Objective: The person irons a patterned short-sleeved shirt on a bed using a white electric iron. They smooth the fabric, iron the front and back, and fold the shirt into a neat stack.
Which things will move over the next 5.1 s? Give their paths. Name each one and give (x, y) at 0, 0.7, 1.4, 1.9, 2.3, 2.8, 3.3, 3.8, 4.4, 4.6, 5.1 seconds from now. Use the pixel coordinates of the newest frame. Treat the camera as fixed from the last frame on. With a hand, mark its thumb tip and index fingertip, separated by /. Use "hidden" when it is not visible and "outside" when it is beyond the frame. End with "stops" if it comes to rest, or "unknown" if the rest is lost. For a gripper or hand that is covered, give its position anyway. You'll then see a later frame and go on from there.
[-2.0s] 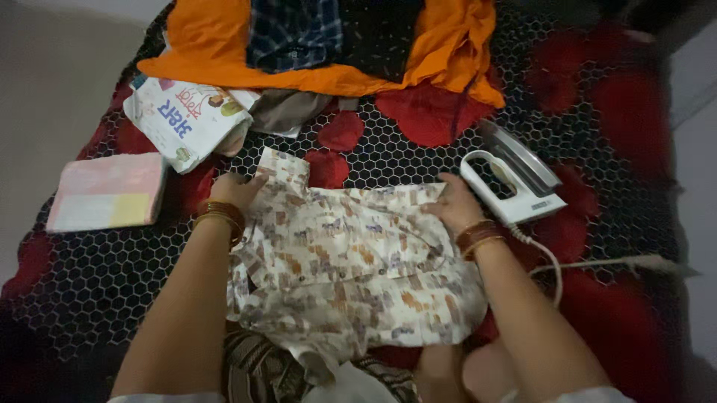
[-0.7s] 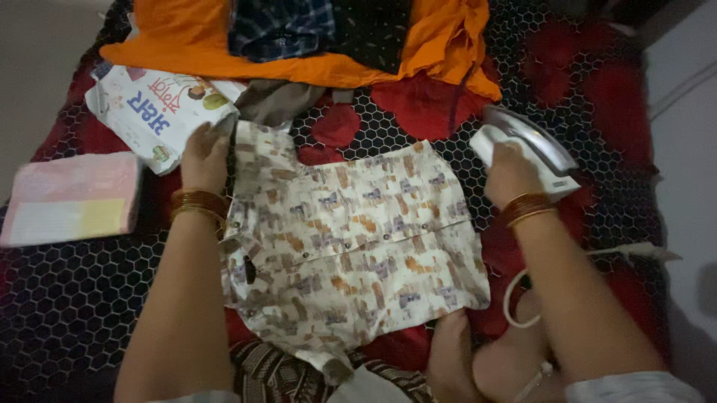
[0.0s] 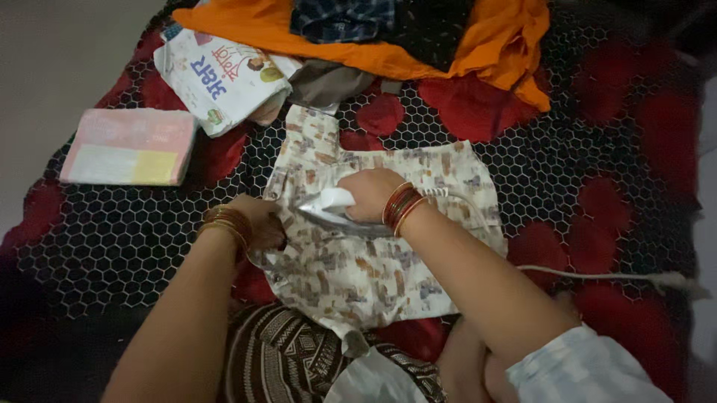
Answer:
white electric iron: (347, 213) (320, 171) (321, 141) (345, 191) (401, 199) (532, 191) (433, 203) (518, 214) (443, 220) (439, 199) (454, 218)
left hand: (270, 231)/(273, 217) (270, 218)/(262, 226) (267, 230)/(261, 229) (278, 185)/(258, 181) (349, 197)/(344, 164) (362, 203)/(346, 166) (362, 206)/(357, 173) (366, 206)/(357, 171) (364, 204)/(355, 170) (365, 203)/(355, 168) (356, 202)/(347, 169)
right hand: (343, 210)/(345, 198) (324, 168)/(326, 156) (319, 131)/(330, 122) (348, 189)/(355, 176) (395, 195)/(409, 189) (540, 173)/(550, 172) (425, 191)/(438, 185) (526, 197)/(538, 198) (454, 209)/(459, 203) (446, 186)/(455, 181) (468, 202)/(475, 199)

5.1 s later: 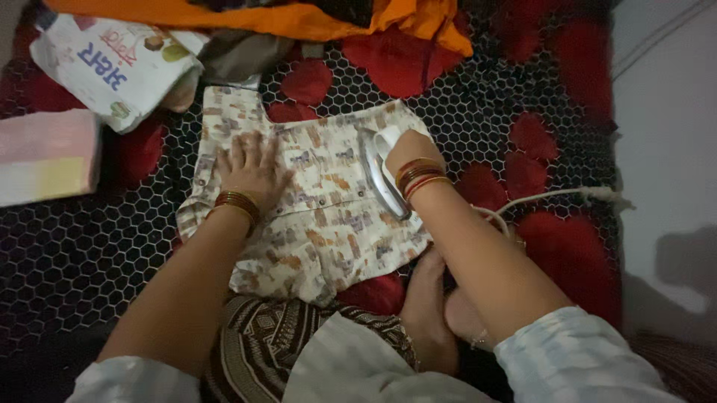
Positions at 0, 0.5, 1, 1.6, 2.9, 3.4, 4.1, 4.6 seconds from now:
patterned short-sleeved shirt: (314, 199) (315, 190) (315, 191) (333, 182) (335, 181) (328, 185) (322, 199) (323, 201)
white electric iron: (388, 170) (333, 167) (333, 175) (297, 193) (256, 199) (304, 222) (527, 119) (517, 132)
left hand: (288, 171)/(273, 138) (263, 168)/(252, 131) (235, 163)/(212, 129) (220, 200)/(209, 212) (207, 182)/(200, 199) (215, 216)/(202, 206) (227, 158)/(187, 156) (210, 144)/(193, 140)
right hand: (398, 151)/(406, 148) (334, 161)/(348, 155) (334, 166)/(345, 164) (294, 184)/(308, 172) (266, 194)/(272, 188) (307, 205)/(309, 198) (490, 128)/(499, 119) (407, 129)/(418, 121)

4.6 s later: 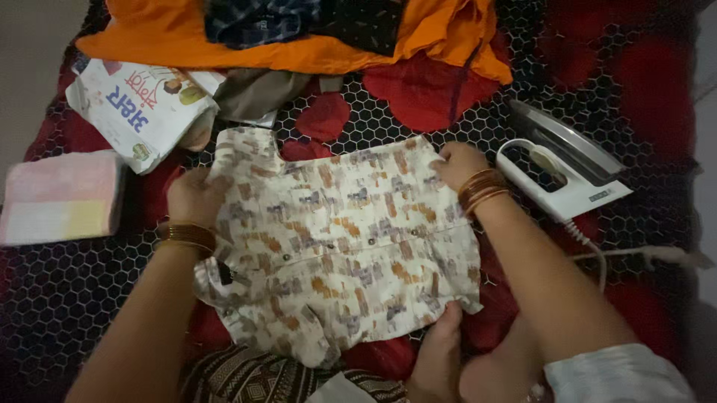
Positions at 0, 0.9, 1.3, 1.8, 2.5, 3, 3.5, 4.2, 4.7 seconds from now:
patterned short-sleeved shirt: (338, 237) (327, 151) (347, 183) (332, 180) (321, 175) (305, 163) (307, 160) (311, 163) (313, 168)
white electric iron: (562, 166) (562, 166) (562, 166) (550, 159) (437, 190) (314, 228) (286, 223) (315, 203) (440, 192)
left hand: (227, 179)/(212, 174) (289, 245)/(314, 218) (294, 308)/(292, 295) (308, 289)/(300, 256) (232, 196)/(205, 192) (229, 190)/(219, 183) (223, 182)/(222, 176) (221, 183)/(220, 181) (220, 180)/(211, 172)
right hand: (431, 162)/(444, 153) (438, 212)/(442, 185) (484, 225)/(472, 219) (514, 192)/(518, 181) (444, 185)/(459, 164) (304, 230)/(317, 211) (284, 219)/(291, 204) (316, 197)/(321, 188) (439, 175)/(449, 167)

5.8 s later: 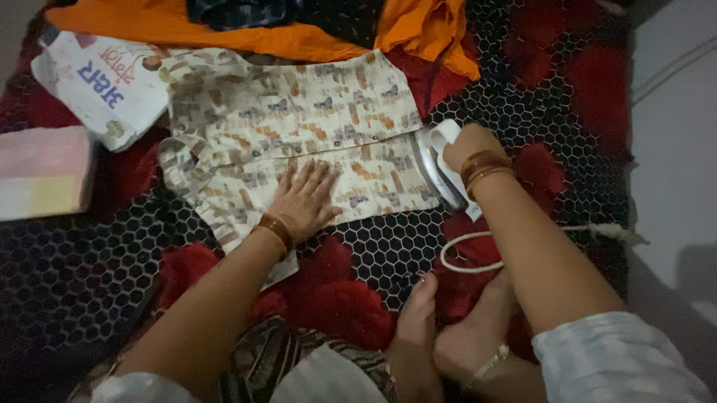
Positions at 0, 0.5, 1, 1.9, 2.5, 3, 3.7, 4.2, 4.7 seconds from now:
patterned short-sleeved shirt: (297, 151) (284, 151) (278, 148) (313, 145) (312, 148) (307, 165) (390, 251) (355, 185) (346, 181)
white electric iron: (446, 166) (369, 190) (234, 240) (511, 146) (548, 165) stops
left hand: (338, 209)/(333, 170) (182, 217)/(169, 223) (173, 180)/(171, 181) (325, 232)/(312, 186) (271, 236)/(257, 219) (208, 240)/(202, 239) outside (221, 68)/(204, 79) (231, 84)/(218, 89)
right hand: (452, 149)/(464, 147) (367, 176)/(379, 166) (225, 232)/(247, 221) (470, 151)/(491, 145) (434, 215)/(429, 175) (440, 178)/(437, 168) (677, 71)/(650, 79) (450, 83)/(456, 77) (419, 108)/(436, 82)

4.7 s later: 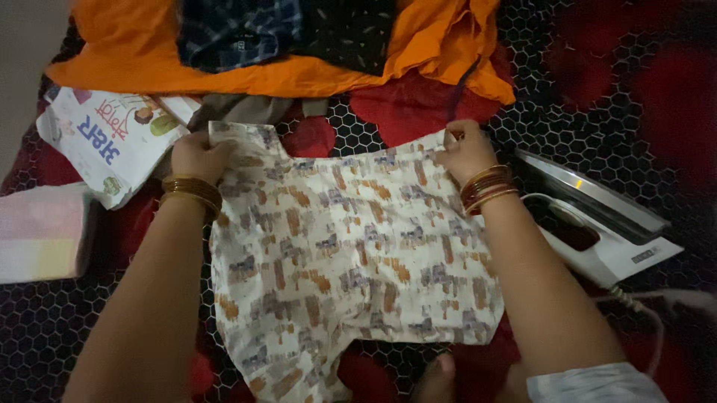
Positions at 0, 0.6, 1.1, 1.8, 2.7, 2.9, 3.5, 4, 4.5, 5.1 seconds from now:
patterned short-sleeved shirt: (350, 246) (338, 238) (338, 254) (355, 253) (353, 249) (351, 245) (358, 230) (352, 242) stops
white electric iron: (594, 222) (594, 222) (594, 222) (601, 246) (293, 347) (274, 343) (308, 323) (415, 275) (426, 278) (505, 228)
left hand: (230, 143)/(219, 148) (198, 120)/(193, 133) (341, 308)/(326, 286) (325, 318)/(306, 331) (241, 325)/(249, 327) (244, 342)/(239, 328) (262, 304)/(244, 311) (258, 312)/(242, 311) (380, 262)/(359, 225) (379, 267)/(350, 231)
right hand: (433, 158)/(451, 126) (429, 102)/(441, 88) (457, 299)/(458, 267) (542, 267)/(542, 254) (303, 321)/(312, 301) (285, 324)/(291, 307) (313, 297)/(325, 295) (427, 255)/(439, 247) (441, 265)/(448, 258) (516, 204)/(530, 204)

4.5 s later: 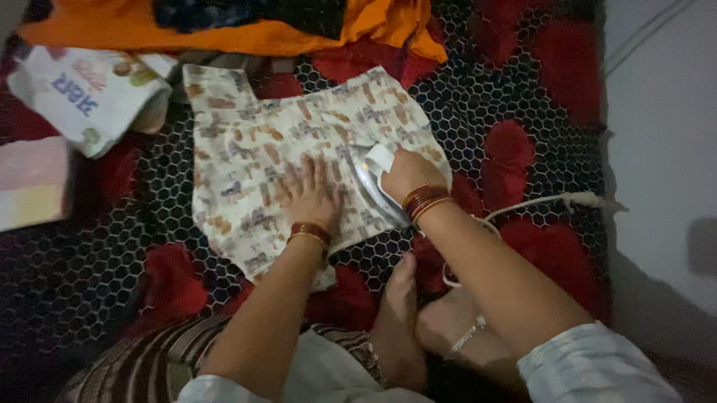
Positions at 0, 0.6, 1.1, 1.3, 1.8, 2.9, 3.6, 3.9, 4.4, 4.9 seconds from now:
patterned short-sleeved shirt: (314, 166) (311, 167) (308, 169) (310, 164) (319, 167) (317, 166) (329, 164) (325, 165) (323, 170) (321, 165)
white electric iron: (379, 181) (442, 145) (469, 169) (398, 166) (383, 100) (381, 186) (218, 145) (245, 144) (395, 117) (412, 162)
left hand: (339, 183)/(320, 151) (339, 187)/(311, 157) (337, 186)/(311, 158) (340, 188)/(313, 160) (340, 189)/(313, 157) (220, 187)/(195, 180) (221, 198)/(211, 207) (216, 199)/(208, 207) (207, 197)/(200, 211) (223, 175)/(202, 167)
right hand: (392, 175)/(397, 173) (450, 125)/(461, 127) (476, 153)/(487, 158) (403, 153)/(411, 145) (393, 86)/(402, 80) (384, 160)/(396, 150) (229, 137)/(238, 137) (245, 130)/(257, 122) (397, 97)/(408, 91) (422, 154)/(429, 142)

